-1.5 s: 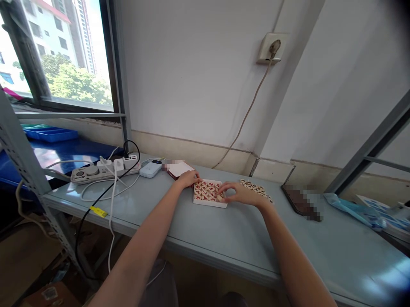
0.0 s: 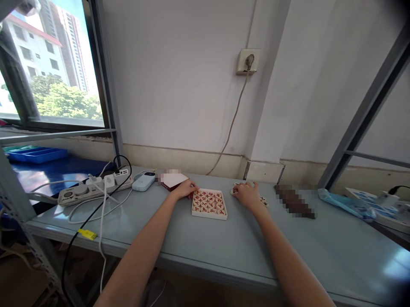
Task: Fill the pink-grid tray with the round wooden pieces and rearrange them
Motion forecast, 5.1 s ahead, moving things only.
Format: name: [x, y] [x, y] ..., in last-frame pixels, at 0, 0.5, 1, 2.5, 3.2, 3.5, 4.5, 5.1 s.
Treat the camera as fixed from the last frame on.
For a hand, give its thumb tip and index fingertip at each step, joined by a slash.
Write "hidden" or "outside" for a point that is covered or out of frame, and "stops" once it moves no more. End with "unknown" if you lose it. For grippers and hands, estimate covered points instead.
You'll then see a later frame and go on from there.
round wooden piece with black character: [233, 192] [203, 194] [204, 194] [204, 194] [204, 194] [204, 194] hidden hidden
round wooden piece with black character: hidden hidden [242, 193] [212, 194] [211, 195] [211, 195] hidden hidden
round wooden piece with black character: hidden hidden hidden hidden [241, 194] [235, 194] [219, 193] [220, 194]
left hand: [200, 188]/[197, 192] [207, 188]/[202, 194] [208, 192]/[204, 195] [207, 191]/[204, 195] [206, 198]/[199, 196] [205, 201]/[197, 204] [202, 199]/[197, 204] [203, 198]/[196, 204]
right hand: [236, 192]/[234, 191] [207, 195]/[205, 191] [244, 200]/[239, 195] [214, 194]/[211, 191] [244, 193]/[243, 193] [236, 194]/[239, 193] [220, 198]/[217, 191] [228, 192]/[221, 189]

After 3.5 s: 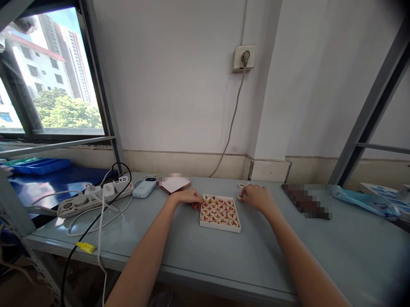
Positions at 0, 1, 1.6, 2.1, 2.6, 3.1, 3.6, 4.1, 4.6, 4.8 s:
round wooden piece with black character: [240, 197] [222, 197] [224, 198] [224, 198] [224, 198] hidden hidden hidden hidden hidden
round wooden piece with black character: hidden hidden hidden [247, 193] [240, 190] [231, 196] [231, 197] [231, 197] hidden hidden
right hand: [241, 197]/[243, 196] [224, 201]/[220, 195] [231, 195]/[225, 191] [250, 193]/[249, 193] [239, 194]/[238, 190] [230, 200]/[229, 195] [250, 188]/[252, 179] [239, 193]/[237, 187] [239, 198]/[237, 196] [240, 195]/[237, 192]

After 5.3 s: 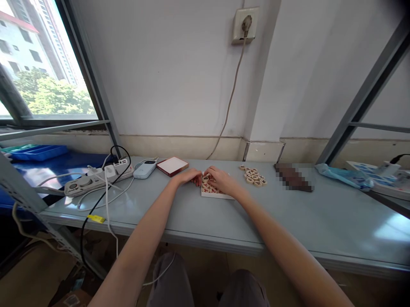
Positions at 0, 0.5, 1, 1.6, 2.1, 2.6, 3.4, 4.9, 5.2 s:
round wooden piece with black character: hidden hidden [237, 172] [223, 166] [213, 178] [215, 180] [214, 180] [215, 178] hidden
round wooden piece with black character: hidden hidden hidden hidden hidden hidden hidden [241, 170] [226, 171]
left hand: [201, 175]/[200, 186] [209, 181]/[201, 186] [208, 179]/[200, 186] [208, 179]/[201, 186] [207, 175]/[201, 186] [207, 177]/[201, 185] [207, 178]/[201, 186] [207, 180]/[202, 188] [210, 178]/[203, 186]
right hand: [210, 180]/[205, 178] [236, 170]/[237, 165] [237, 172]/[238, 171] [222, 168]/[223, 167] [212, 181]/[212, 178] [215, 182]/[220, 183] [216, 181]/[220, 184] [237, 171]/[239, 171] [224, 175]/[224, 173]

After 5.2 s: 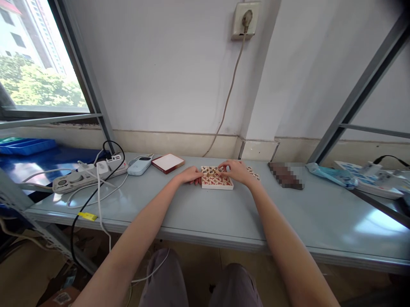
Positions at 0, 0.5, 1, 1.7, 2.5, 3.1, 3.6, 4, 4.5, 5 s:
round wooden piece with black character: hidden hidden [241, 167] [240, 171] [228, 167] [226, 171] [223, 173] [223, 173] stops
right hand: [220, 173]/[219, 171] [222, 175]/[223, 175] [241, 166]/[239, 164] [241, 175]/[240, 171] [225, 172]/[224, 166] [225, 175]/[223, 172] [223, 179]/[222, 174] [221, 177]/[221, 173] [225, 175]/[225, 171] [227, 176]/[224, 172]

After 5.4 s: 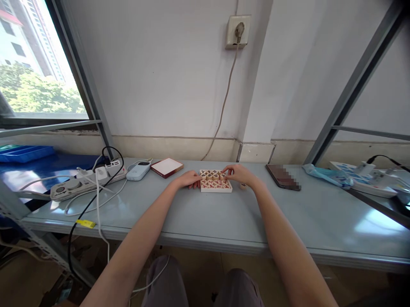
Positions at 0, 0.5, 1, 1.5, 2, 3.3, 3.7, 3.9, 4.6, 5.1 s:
round wooden piece with black character: hidden [244, 173] [237, 176] [203, 177] [205, 180] [204, 179] hidden hidden hidden hidden
round wooden piece with black character: hidden hidden hidden [239, 170] [239, 170] hidden hidden hidden [236, 171] [218, 178]
left hand: [203, 179]/[198, 187] [203, 179]/[199, 187] [202, 179]/[198, 187] [201, 177]/[198, 188] [204, 181]/[199, 188] [206, 184]/[197, 187] [207, 183]/[198, 187] [207, 183]/[198, 188] [205, 187]/[200, 194] [205, 188]/[201, 194]
right hand: [226, 176]/[223, 174] [244, 175]/[244, 174] [236, 179]/[235, 176] [206, 184]/[202, 176] [207, 183]/[208, 181] [214, 178]/[216, 175] [213, 182]/[211, 177] [217, 177]/[214, 172] [233, 173]/[235, 172] [217, 181]/[216, 177]

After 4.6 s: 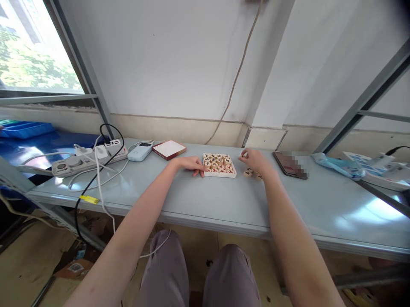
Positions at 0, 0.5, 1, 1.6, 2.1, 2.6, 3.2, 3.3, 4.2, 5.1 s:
round wooden piece with black character: [242, 156] [222, 162] [224, 163] hidden hidden hidden hidden hidden hidden hidden
round wooden piece with black character: hidden hidden hidden [243, 173] [242, 169] [236, 160] [231, 163] [231, 164] [232, 165] hidden
right hand: [239, 158]/[240, 158] [221, 165]/[220, 161] [224, 165]/[222, 159] [244, 173]/[240, 172] [245, 172]/[243, 170] [235, 160]/[236, 159] [229, 165]/[231, 163] [231, 164]/[232, 161] [235, 163]/[236, 160] [249, 168]/[249, 168]

